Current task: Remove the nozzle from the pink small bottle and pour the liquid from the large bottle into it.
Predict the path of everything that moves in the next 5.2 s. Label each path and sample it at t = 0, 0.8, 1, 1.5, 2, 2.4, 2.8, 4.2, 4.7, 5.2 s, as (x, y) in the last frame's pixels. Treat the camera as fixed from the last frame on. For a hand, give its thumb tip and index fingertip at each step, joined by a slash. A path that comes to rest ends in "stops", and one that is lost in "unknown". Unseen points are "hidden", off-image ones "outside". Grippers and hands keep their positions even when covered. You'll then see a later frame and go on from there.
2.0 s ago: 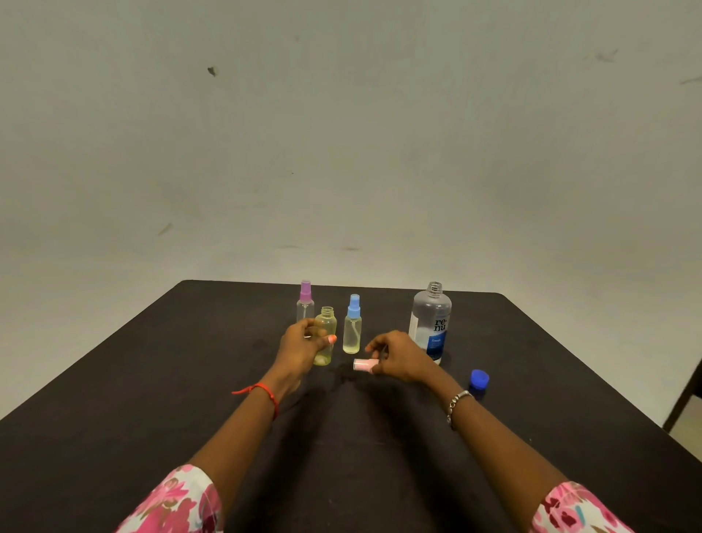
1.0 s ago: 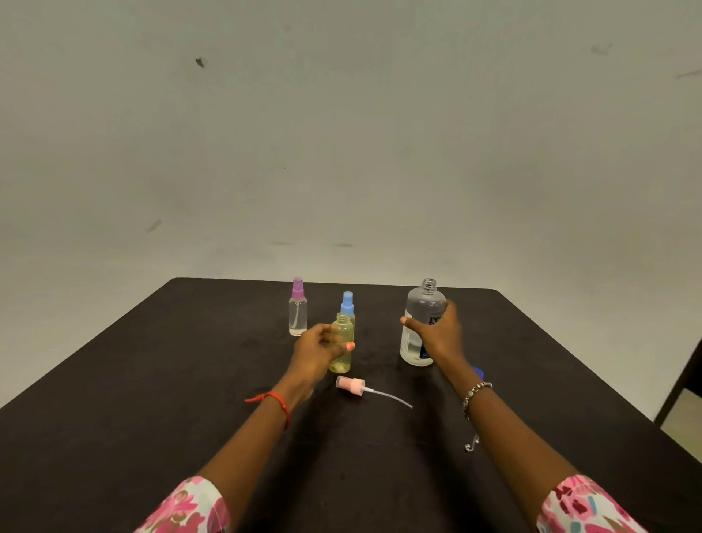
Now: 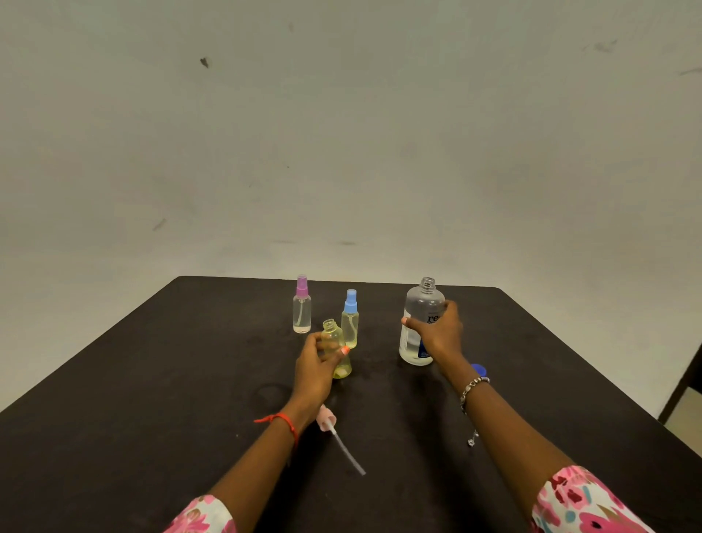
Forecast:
small yellowish spray bottle: (337, 351) (332, 346) (334, 344) (342, 335) (348, 335) stops
large clear labeled bottle: (421, 323) (409, 307) (401, 292) (401, 291) (408, 291) stops
left hand: (345, 347)/(335, 335) (341, 345)/(330, 329) (344, 345)/(333, 325) (352, 339)/(338, 313) (359, 338)/(343, 311) stops
right hand: (404, 320)/(434, 303) (389, 309)/(417, 279) (380, 310)/(399, 265) (389, 314)/(388, 267) (394, 310)/(389, 270) stops

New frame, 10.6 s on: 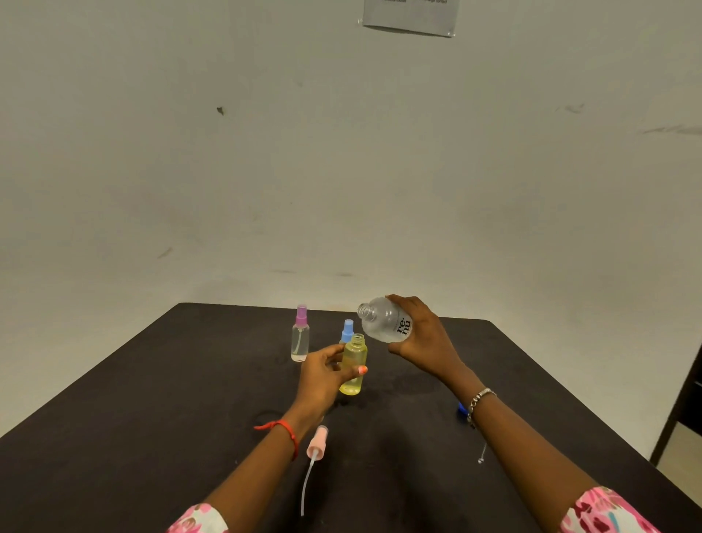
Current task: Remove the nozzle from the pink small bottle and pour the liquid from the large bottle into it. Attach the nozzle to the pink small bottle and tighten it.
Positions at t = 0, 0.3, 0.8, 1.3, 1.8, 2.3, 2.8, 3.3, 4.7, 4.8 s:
small yellowish spray bottle: (353, 366) (348, 363) (344, 368) (333, 367) (322, 366) (323, 367) (337, 351) (348, 342) stops
pink spray nozzle with tube: (317, 445) (317, 445) (317, 445) (317, 445) (318, 449) (359, 350) (374, 256) (363, 279) (358, 307) (358, 306)
large clear labeled bottle: (397, 323) (412, 331) (420, 352) stops
left hand: (363, 372)/(348, 346) (357, 369)/(343, 344) (353, 373)/(338, 350) (342, 373)/(329, 350) (332, 372)/(317, 348) (334, 372)/(318, 347) (347, 353)/(332, 331) (360, 342)/(344, 323) (362, 349)/(350, 328) (364, 347)/(353, 327)
right hand: (385, 343)/(388, 299) (399, 332)/(419, 307) (408, 354)/(429, 330) (359, 381)/(368, 392) (308, 438)/(328, 451) (355, 351)/(361, 361) (368, 255)/(373, 258) (357, 277)/(363, 283) (350, 315)/(356, 309) (348, 313)/(359, 308)

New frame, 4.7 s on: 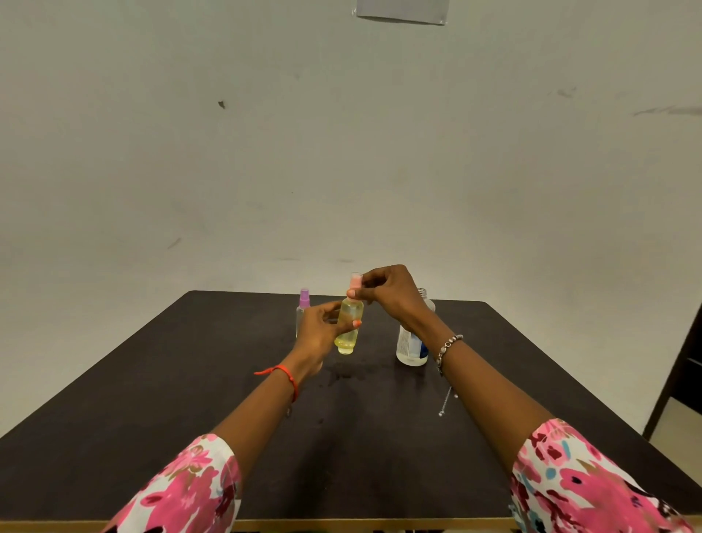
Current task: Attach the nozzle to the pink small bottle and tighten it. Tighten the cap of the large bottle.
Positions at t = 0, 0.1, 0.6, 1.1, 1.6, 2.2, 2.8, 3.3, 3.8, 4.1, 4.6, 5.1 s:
small yellowish spray bottle: (350, 320) (351, 320) (353, 317) (349, 319) (349, 318) (341, 327) (287, 336) (255, 340) stops
pink spray nozzle with tube: (355, 286) (356, 284) (357, 281) (353, 283) (352, 283) (341, 290) (289, 307) (255, 314) stops
blue bottle cap: (457, 376) (457, 376) (457, 376) (457, 376) (457, 376) (457, 376) (457, 376) (457, 376) (457, 376) (457, 376) (450, 327) (444, 284)
left hand: (360, 324)/(349, 306) (362, 322)/(352, 305) (363, 316)/(355, 302) (359, 319)/(353, 303) (359, 317)/(353, 303) (348, 324)/(343, 313) (289, 349)/(272, 320) (236, 366)/(231, 339) (251, 359)/(241, 340) (323, 349)/(316, 338) (407, 346)/(390, 337) (421, 324)/(388, 304)
right hand: (348, 293)/(354, 287) (346, 291)/(356, 287) (347, 288)/(352, 289) (348, 293)/(348, 284) (344, 293)/(347, 284) (328, 299)/(339, 297) (278, 331)/(287, 316) (247, 335)/(257, 324) (260, 341)/(276, 324) (339, 338)/(344, 343) (446, 378)/(455, 365) (440, 291)/(445, 277)

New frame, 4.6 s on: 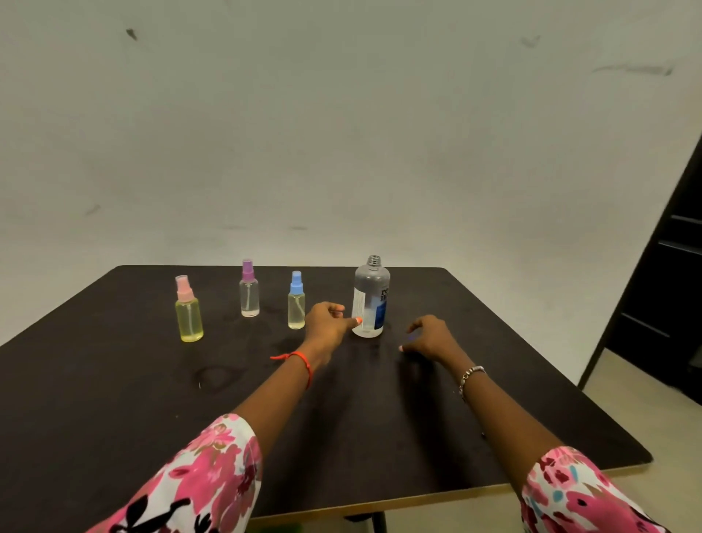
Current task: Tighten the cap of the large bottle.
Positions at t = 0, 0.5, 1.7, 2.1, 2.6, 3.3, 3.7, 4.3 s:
blue bottle cap: (406, 296) (398, 250) (374, 254) stops
left hand: (360, 319)/(342, 309) (374, 294)/(341, 274) (380, 278)/(368, 262) (380, 280)/(369, 263) (379, 280)/(366, 263) stops
right hand: (401, 349)/(410, 334) (395, 258)/(400, 243) (360, 258)/(374, 254) (357, 259)/(376, 261) (359, 257)/(373, 257) (367, 256)/(376, 255) (365, 258)/(376, 258) (360, 264)/(377, 266)

